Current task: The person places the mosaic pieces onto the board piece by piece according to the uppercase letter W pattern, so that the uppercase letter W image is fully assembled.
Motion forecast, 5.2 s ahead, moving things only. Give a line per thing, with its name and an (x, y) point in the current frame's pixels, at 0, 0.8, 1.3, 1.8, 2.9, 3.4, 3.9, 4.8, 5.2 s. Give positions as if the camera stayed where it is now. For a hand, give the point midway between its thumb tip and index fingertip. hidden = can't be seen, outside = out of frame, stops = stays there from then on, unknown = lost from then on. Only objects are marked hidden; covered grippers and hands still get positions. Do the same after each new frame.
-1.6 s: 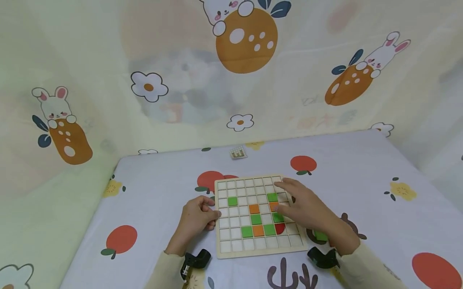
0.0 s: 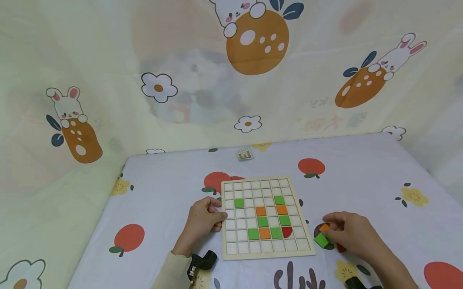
orange square tile: (325, 229) (315, 223) (310, 220) (310, 215) (248, 209) (242, 210) stops
right hand: (327, 225) (316, 220) (313, 218) (311, 216) (255, 208) (250, 211) stops

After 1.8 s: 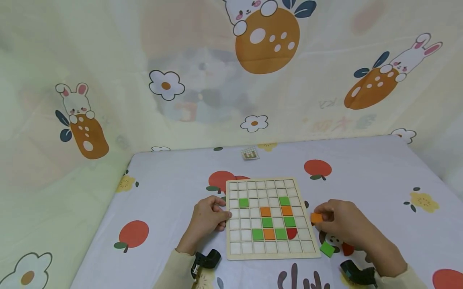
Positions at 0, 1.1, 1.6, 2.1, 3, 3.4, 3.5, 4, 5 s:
orange square tile: (316, 218) (253, 209) (247, 210) stops
right hand: (317, 218) (260, 208) (255, 211) (253, 210) (253, 211) (255, 210) (257, 208) (295, 212) (329, 244)

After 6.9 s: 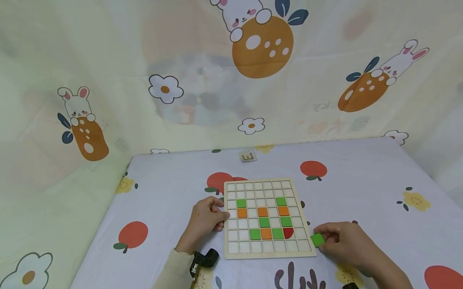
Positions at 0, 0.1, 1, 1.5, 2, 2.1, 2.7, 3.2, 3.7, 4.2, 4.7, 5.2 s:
green square tile: (318, 239) (318, 239) (318, 238) (294, 226) (258, 222) (254, 222) (244, 222) stops
right hand: (321, 237) (321, 237) (321, 235) (297, 227) (264, 221) (261, 221) (252, 222) (250, 222) (249, 222) (251, 218) (258, 210) (278, 211)

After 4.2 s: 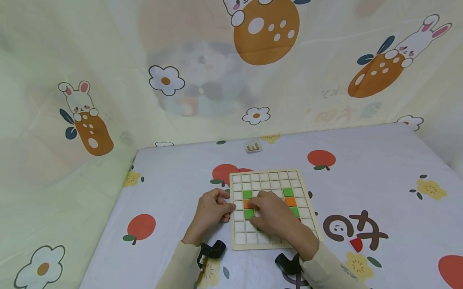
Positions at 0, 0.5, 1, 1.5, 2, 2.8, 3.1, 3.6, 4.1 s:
red quarter-circle tile: (357, 244) (357, 244) (357, 244) (357, 243) (357, 242) (342, 241) (337, 237) (332, 235) (326, 239)
right hand: (257, 210) (263, 203) (285, 203) (319, 209) (348, 224) (351, 242) (340, 235) (332, 232) (328, 237)

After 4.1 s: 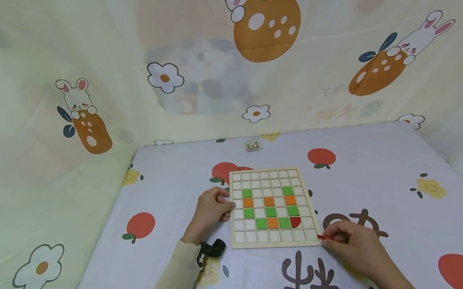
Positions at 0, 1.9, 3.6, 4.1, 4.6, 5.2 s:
red quarter-circle tile: (326, 238) (276, 224) (251, 221) stops
right hand: (328, 236) (281, 225) (255, 223) stops

